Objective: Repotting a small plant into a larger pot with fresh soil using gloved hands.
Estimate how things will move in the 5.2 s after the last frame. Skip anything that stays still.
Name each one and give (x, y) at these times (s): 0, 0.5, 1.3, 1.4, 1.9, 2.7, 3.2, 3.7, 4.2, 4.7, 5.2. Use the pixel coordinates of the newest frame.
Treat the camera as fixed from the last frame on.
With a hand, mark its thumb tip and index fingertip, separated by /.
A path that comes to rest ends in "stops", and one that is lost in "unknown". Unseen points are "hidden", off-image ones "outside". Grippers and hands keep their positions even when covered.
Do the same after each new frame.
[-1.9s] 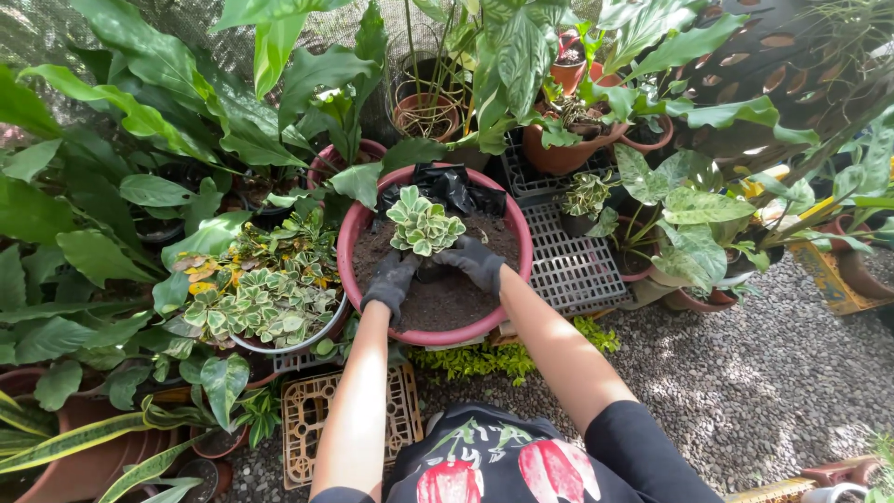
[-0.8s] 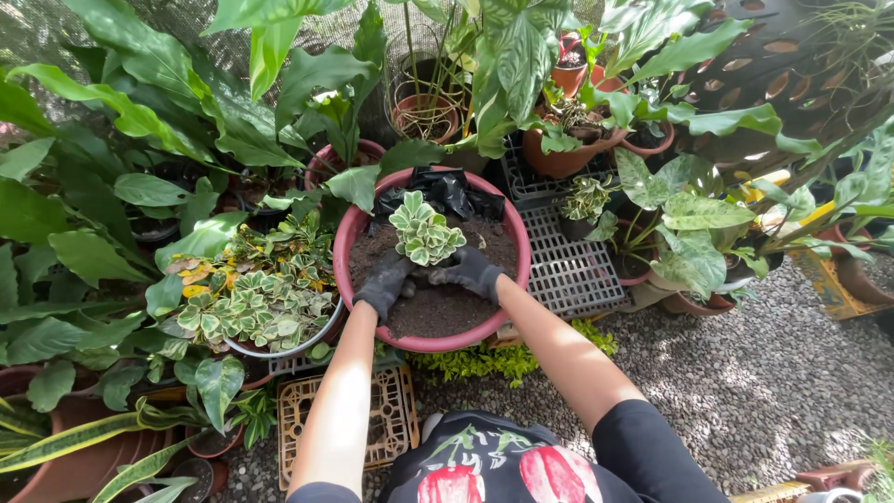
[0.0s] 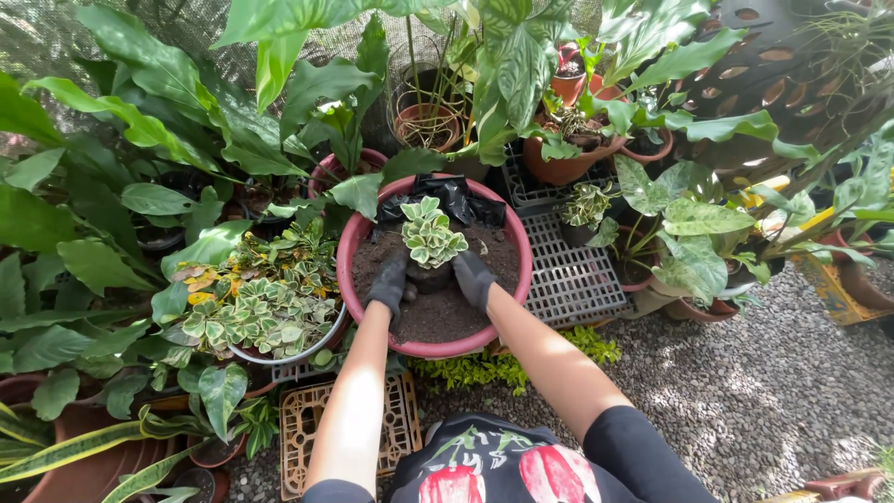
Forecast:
variegated plant in small black pot: (432, 242) (424, 243) (428, 248) (430, 246) (449, 260) (450, 276) (441, 248) (441, 245) (442, 240) (445, 236) (436, 238)
left hand: (403, 250)/(415, 254) (408, 248)/(417, 253) (413, 254)/(410, 250) (411, 248)/(407, 241) (455, 266)/(450, 238) (448, 284)/(459, 262) (396, 256)/(402, 242) (430, 250)/(430, 245) (403, 241)/(420, 250) (418, 243)/(409, 224) (393, 242)/(398, 232)
right hand: (447, 249)/(433, 245) (432, 247)/(421, 242) (460, 255)/(446, 241) (466, 256)/(458, 246) (473, 300)/(462, 277) (436, 231)/(432, 227) (458, 245)/(440, 230) (457, 276)/(457, 251) (442, 291)/(461, 246) (440, 279)/(451, 250) (434, 288)/(457, 238)

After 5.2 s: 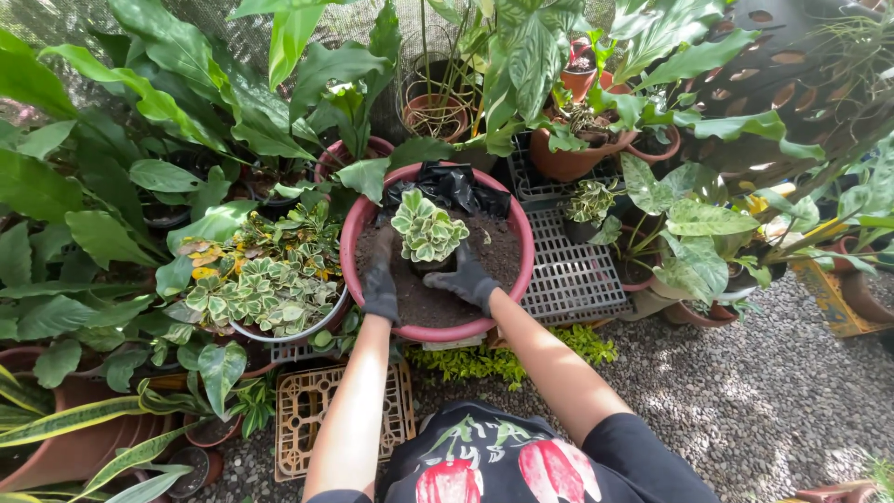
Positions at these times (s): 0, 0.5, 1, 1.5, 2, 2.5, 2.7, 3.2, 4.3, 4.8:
variegated plant in small black pot: (429, 233) (432, 233) (437, 227) (462, 200) (451, 212) (440, 220) (439, 215) (447, 214) (450, 214) (454, 216)
left hand: (387, 236)/(393, 226) (413, 267)/(413, 256) (411, 258)/(412, 247) (394, 231)/(436, 218) (415, 241)/(417, 227) (420, 249)/(410, 229) (416, 240)/(415, 222) (441, 238)/(428, 216) (439, 236)/(430, 219) (428, 248)/(426, 225)
right hand: (426, 283)/(451, 234) (416, 269)/(420, 240) (422, 268)/(445, 226) (439, 248)/(456, 204) (430, 260)/(452, 212) (430, 264)/(440, 232) (436, 261)/(444, 231) (458, 248)/(449, 241) (462, 244)/(452, 235) (473, 228)/(461, 212)

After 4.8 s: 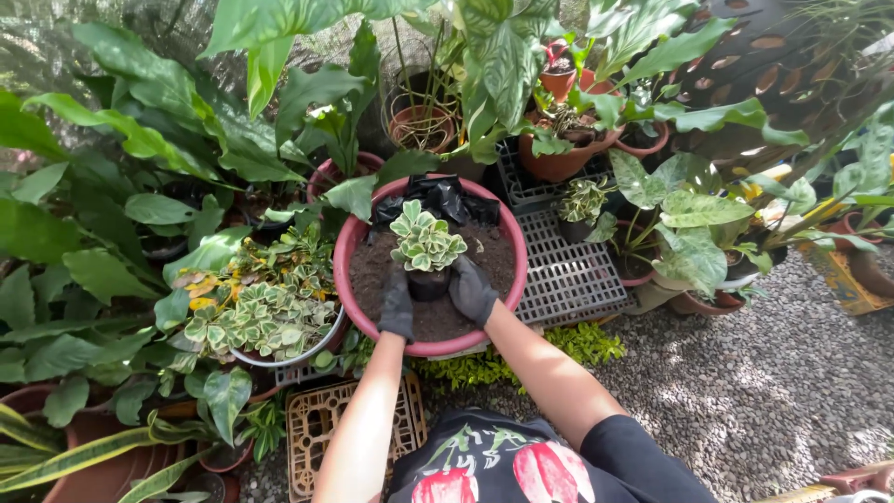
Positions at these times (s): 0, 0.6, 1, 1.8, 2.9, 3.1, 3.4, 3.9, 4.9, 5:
variegated plant in small black pot: (427, 249) (428, 253) (427, 262) (422, 258) (421, 265) (422, 270) (423, 271) (418, 273) (421, 255) (413, 251)
left hand: (409, 278)/(404, 255) (414, 276)/(416, 260) (416, 278)/(413, 261) (411, 275)/(408, 259) (407, 270)/(412, 266) (411, 269)/(412, 259) (412, 271)/(414, 264) (400, 275)/(404, 267) (385, 276)/(390, 262) (371, 269)/(395, 260)
right hand: (445, 262)/(432, 247) (434, 270)/(419, 254) (434, 268)/(425, 260) (427, 277)/(424, 264) (432, 264)/(417, 257) (429, 268)/(419, 259) (432, 262)/(422, 256) (430, 268)/(418, 258) (398, 305)/(430, 254) (392, 307)/(424, 250)

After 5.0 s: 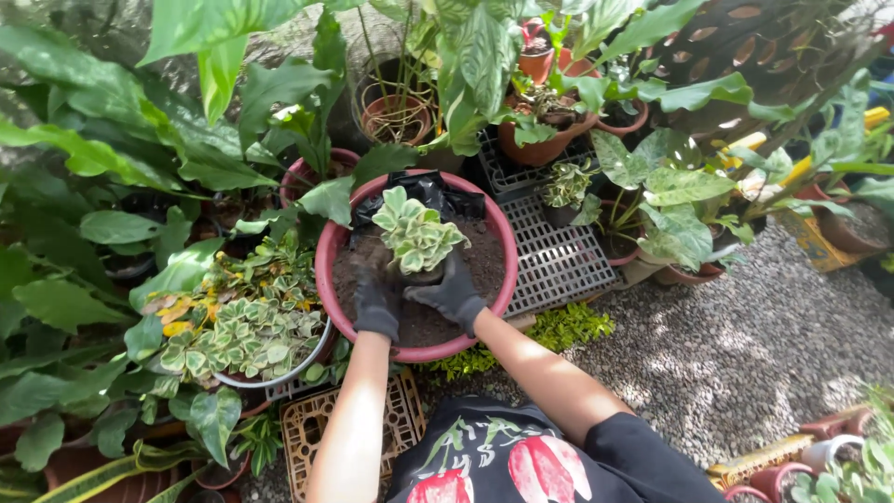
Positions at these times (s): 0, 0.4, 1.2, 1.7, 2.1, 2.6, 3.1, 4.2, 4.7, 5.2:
variegated plant in small black pot: (419, 239) (392, 248) (420, 212) (404, 228) (409, 240) (389, 255) (393, 257) (398, 269) (395, 263) (391, 264)
left hand: (373, 260)/(396, 249) (371, 251)/(394, 232) (415, 272)/(414, 249) (384, 241)/(407, 228) (377, 255)/(384, 245) (372, 270)/(371, 255) (374, 272)/(374, 255) (389, 271)/(385, 257) (375, 276)/(380, 263) (381, 279)/(374, 261)
right hand: (402, 297)/(430, 237) (427, 259)/(433, 230) (396, 270)/(428, 217) (391, 283)/(418, 227) (392, 294)/(402, 254) (399, 277)/(392, 264) (408, 268)/(395, 260) (408, 261)/(401, 252) (411, 275)/(398, 258) (395, 294)/(385, 274)

